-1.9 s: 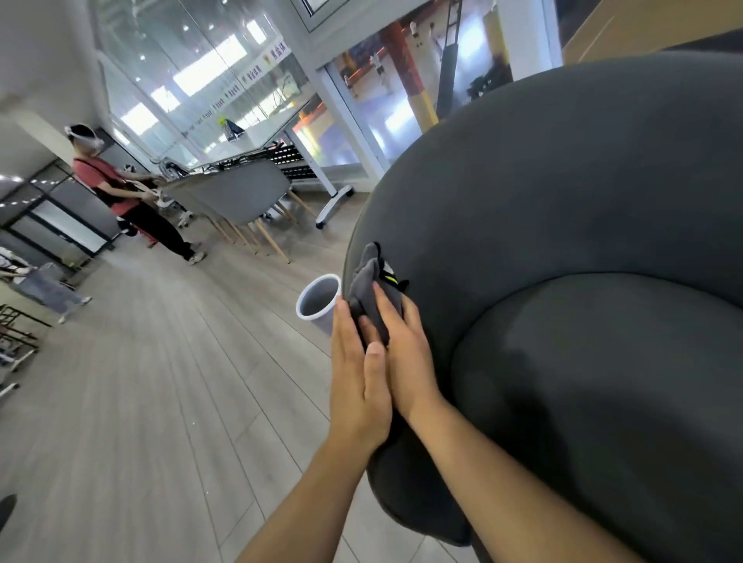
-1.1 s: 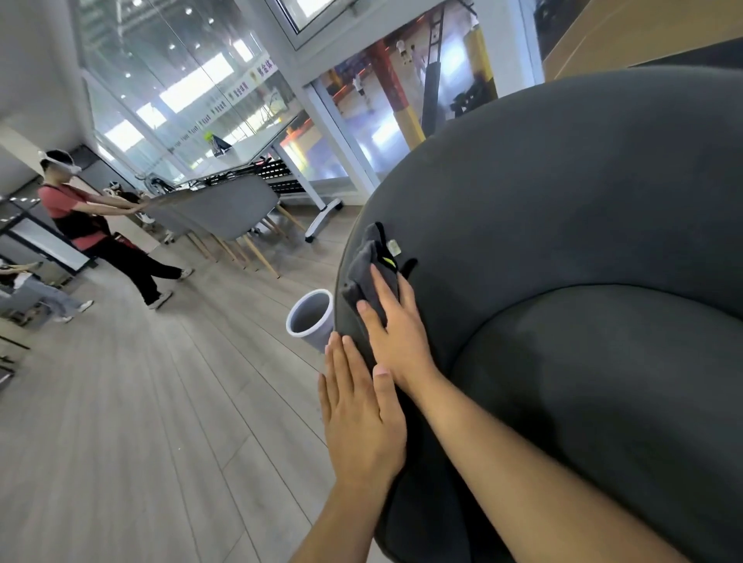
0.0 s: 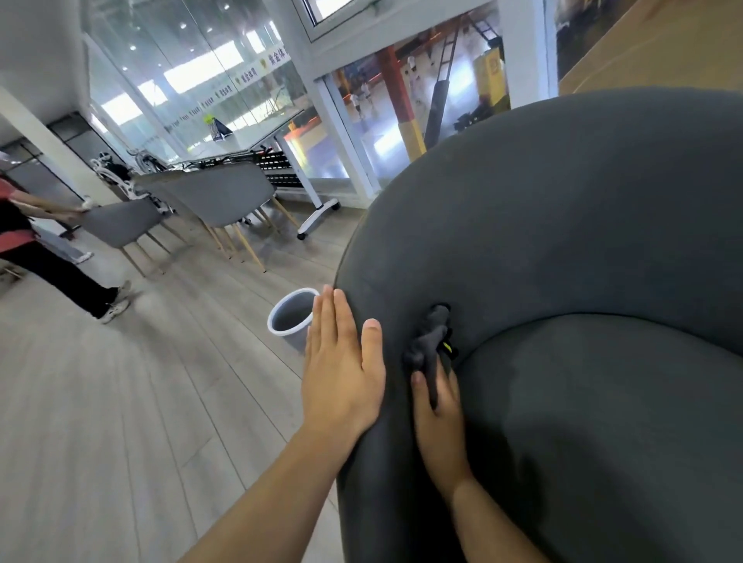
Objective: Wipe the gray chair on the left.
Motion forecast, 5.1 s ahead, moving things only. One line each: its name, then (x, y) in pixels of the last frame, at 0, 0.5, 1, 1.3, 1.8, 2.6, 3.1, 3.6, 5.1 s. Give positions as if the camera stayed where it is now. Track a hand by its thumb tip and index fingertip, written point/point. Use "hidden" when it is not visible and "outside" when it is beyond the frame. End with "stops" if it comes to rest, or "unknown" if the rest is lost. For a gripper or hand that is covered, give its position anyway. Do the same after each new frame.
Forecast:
dark gray cleaning cloth: (428, 341) (374, 217) (418, 266) (417, 175) (452, 229) (481, 295) (497, 176) (550, 129) (661, 231)
left hand: (367, 324)/(333, 288) (358, 288)/(332, 262) (379, 286)/(349, 252) (383, 249)/(357, 220) (396, 246)/(365, 216) (416, 216)/(384, 190) (440, 195)/(405, 174) (483, 169)/(459, 133) (621, 178)/(626, 131)
right hand: (417, 373)/(427, 343) (369, 254)/(377, 217) (401, 310)/(415, 273) (407, 220)/(415, 183) (430, 257)/(449, 227) (473, 325)/(476, 301) (517, 212)/(495, 193) (591, 141)/(574, 132) (708, 250)/(708, 249)

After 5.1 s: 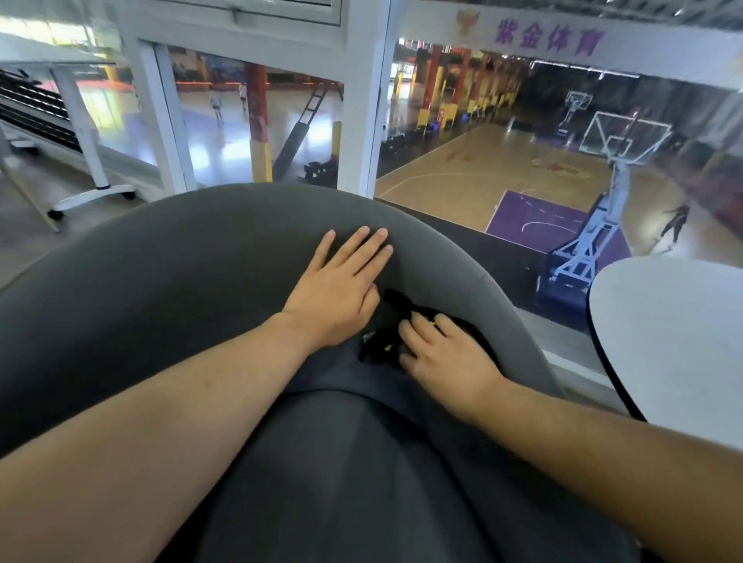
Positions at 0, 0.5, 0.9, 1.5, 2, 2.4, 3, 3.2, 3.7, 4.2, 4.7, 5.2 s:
dark gray cleaning cloth: (395, 334) (433, 416) (467, 330) (504, 419) (537, 469) (502, 344) (416, 203) (343, 174) (95, 203) (286, 167) outside outside
left hand: (372, 283)/(386, 244) (394, 368)/(403, 326) (397, 461)/(398, 406) outside/(402, 560) outside/(430, 525) (435, 361)/(427, 322) (276, 214)/(271, 172) (162, 232)/(112, 221) (101, 290)/(66, 276) (88, 311)/(41, 272) outside outside
right hand: (418, 359)/(421, 357) (433, 461)/(425, 426) (494, 367)/(491, 359) (542, 466)/(521, 439) (571, 536)/(540, 476) (510, 393)/(513, 339) (411, 210)/(428, 204) (337, 179)/(355, 179) (75, 195)/(113, 198) (283, 160)/(308, 170) outside/(9, 268) outside

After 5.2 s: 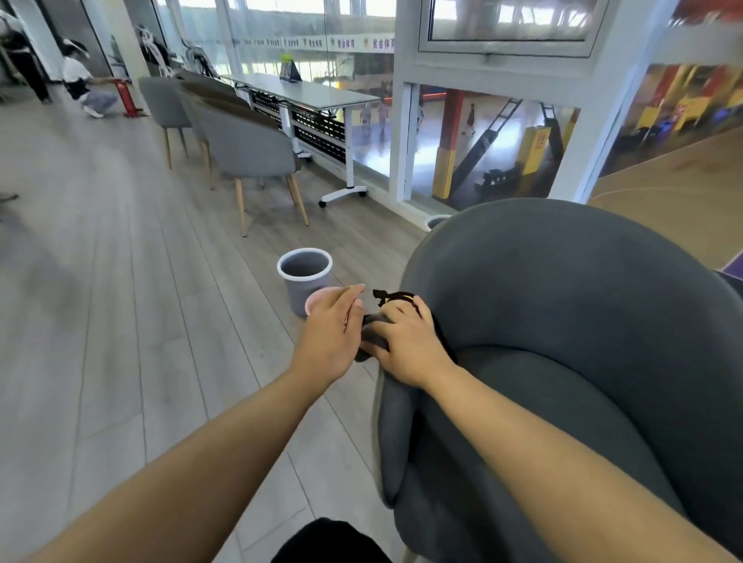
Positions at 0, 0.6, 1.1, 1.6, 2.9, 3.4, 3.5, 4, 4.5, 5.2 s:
dark gray cleaning cloth: (378, 324) (389, 401) (388, 275) (432, 206) (429, 271) (481, 383) (486, 417) (484, 463) (536, 399) (668, 403)
gray upholstered armchair: (540, 371) (540, 371) (540, 371) (540, 371) (540, 371) (540, 371) (540, 371) (529, 367) (531, 324) (577, 316)
left hand: (356, 300)/(362, 291) (383, 361)/(388, 341) (396, 301)/(381, 270) (420, 291)/(389, 258) (388, 270)/(389, 261) (396, 354)/(408, 331) (384, 373)/(405, 348) (364, 404)/(398, 372) (443, 387)/(445, 354) (596, 440)/(619, 403)
right hand: (362, 342)/(362, 333) (349, 446)/(342, 426) (381, 293)/(374, 278) (429, 211)/(432, 200) (420, 296)/(427, 276) (489, 410)/(485, 387) (495, 446)/(487, 419) (480, 494)/(487, 470) (545, 414)/(542, 400) (680, 420)/(676, 404)

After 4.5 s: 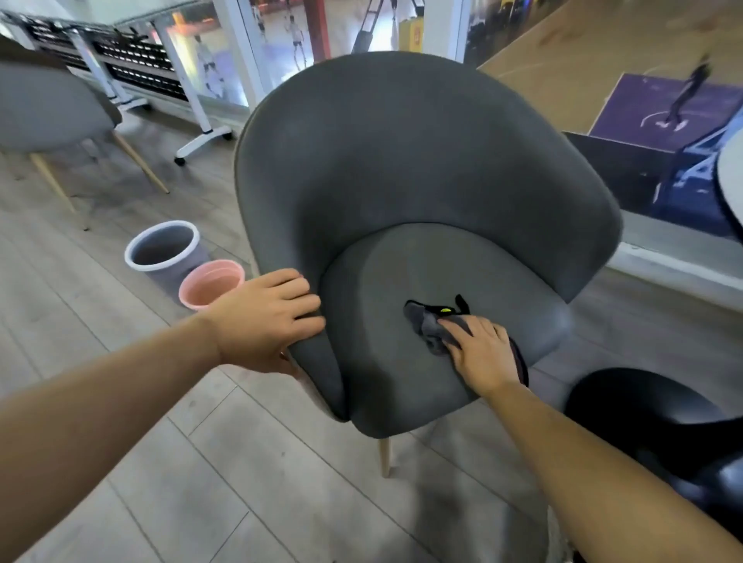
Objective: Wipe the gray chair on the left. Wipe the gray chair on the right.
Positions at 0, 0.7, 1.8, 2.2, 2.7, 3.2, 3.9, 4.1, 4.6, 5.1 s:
dark gray cleaning cloth: (439, 327) (559, 300) hidden hidden hidden hidden hidden hidden hidden outside
gray upholstered armchair: (418, 244) (450, 225) outside outside hidden hidden hidden hidden hidden hidden
left hand: (315, 367)/(310, 323) (494, 370)/(510, 319) unknown
right hand: (449, 341)/(445, 325) (573, 316)/(567, 297) unknown

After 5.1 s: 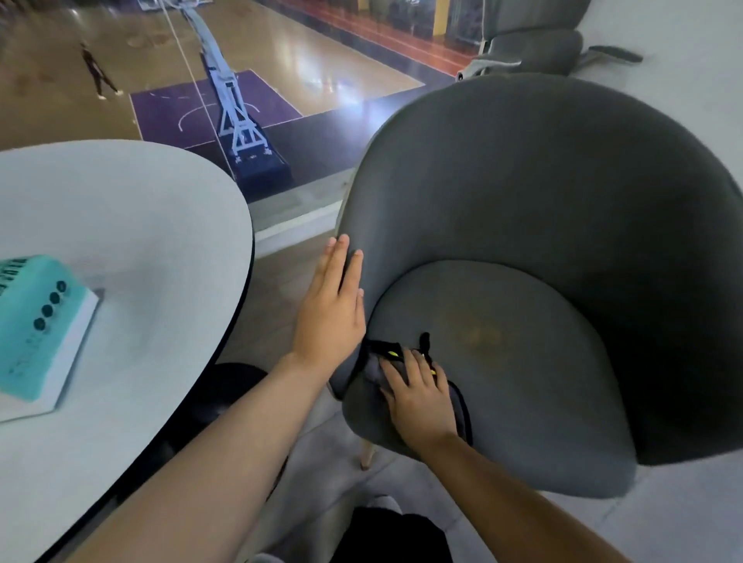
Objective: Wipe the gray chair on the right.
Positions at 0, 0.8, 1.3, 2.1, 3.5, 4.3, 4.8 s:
dark gray cleaning cloth: (395, 363) (391, 321) (368, 394) (417, 291) (511, 271) (463, 330) (405, 429)
left hand: (356, 288)/(351, 252) (351, 285)/(349, 251) (357, 289)/(353, 252) (374, 259)/(375, 236) (428, 315)/(421, 304) (421, 370)/(421, 358) (372, 440)/(369, 413)
right hand: (388, 390)/(388, 367) (383, 346)/(384, 326) (381, 440)/(366, 402) (406, 295)/(413, 274) (523, 287)/(512, 260) (459, 348)/(449, 329) (422, 467)/(393, 445)

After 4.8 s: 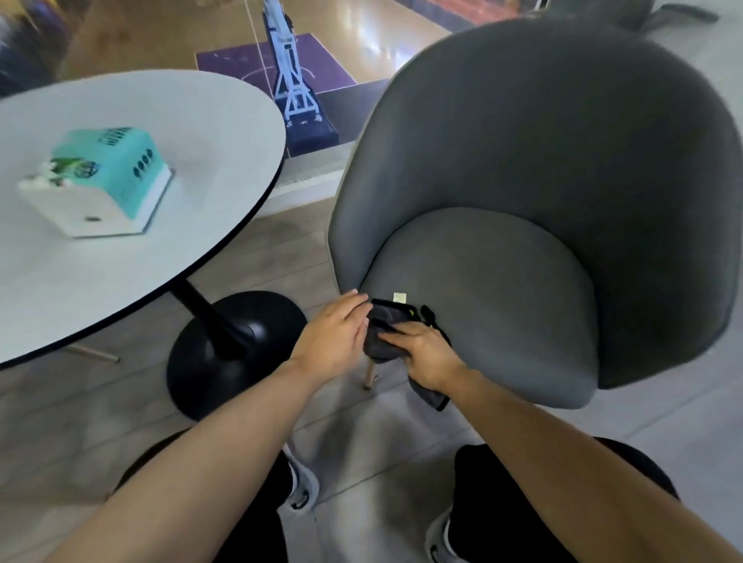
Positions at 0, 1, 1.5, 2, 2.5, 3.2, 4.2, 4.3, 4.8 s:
dark gray cleaning cloth: (395, 327) (507, 249) (438, 272) (376, 376) (425, 315) (451, 333) (437, 309) (452, 315) (532, 341)
left hand: (363, 320)/(365, 307) (400, 294)/(401, 285) (383, 306)/(388, 300) (344, 332)/(351, 320) (401, 347)/(396, 314) (433, 297)/(439, 292) (431, 245)/(433, 255) (461, 287)/(443, 278) (486, 304)/(463, 302)
right hand: (404, 357)/(383, 339) (505, 255)/(509, 236) (434, 290)/(432, 272) (395, 399)/(362, 383) (442, 329)/(425, 300) (446, 330)/(459, 264) (473, 287)/(472, 282) (483, 278)/(478, 274) (555, 278)/(535, 260)

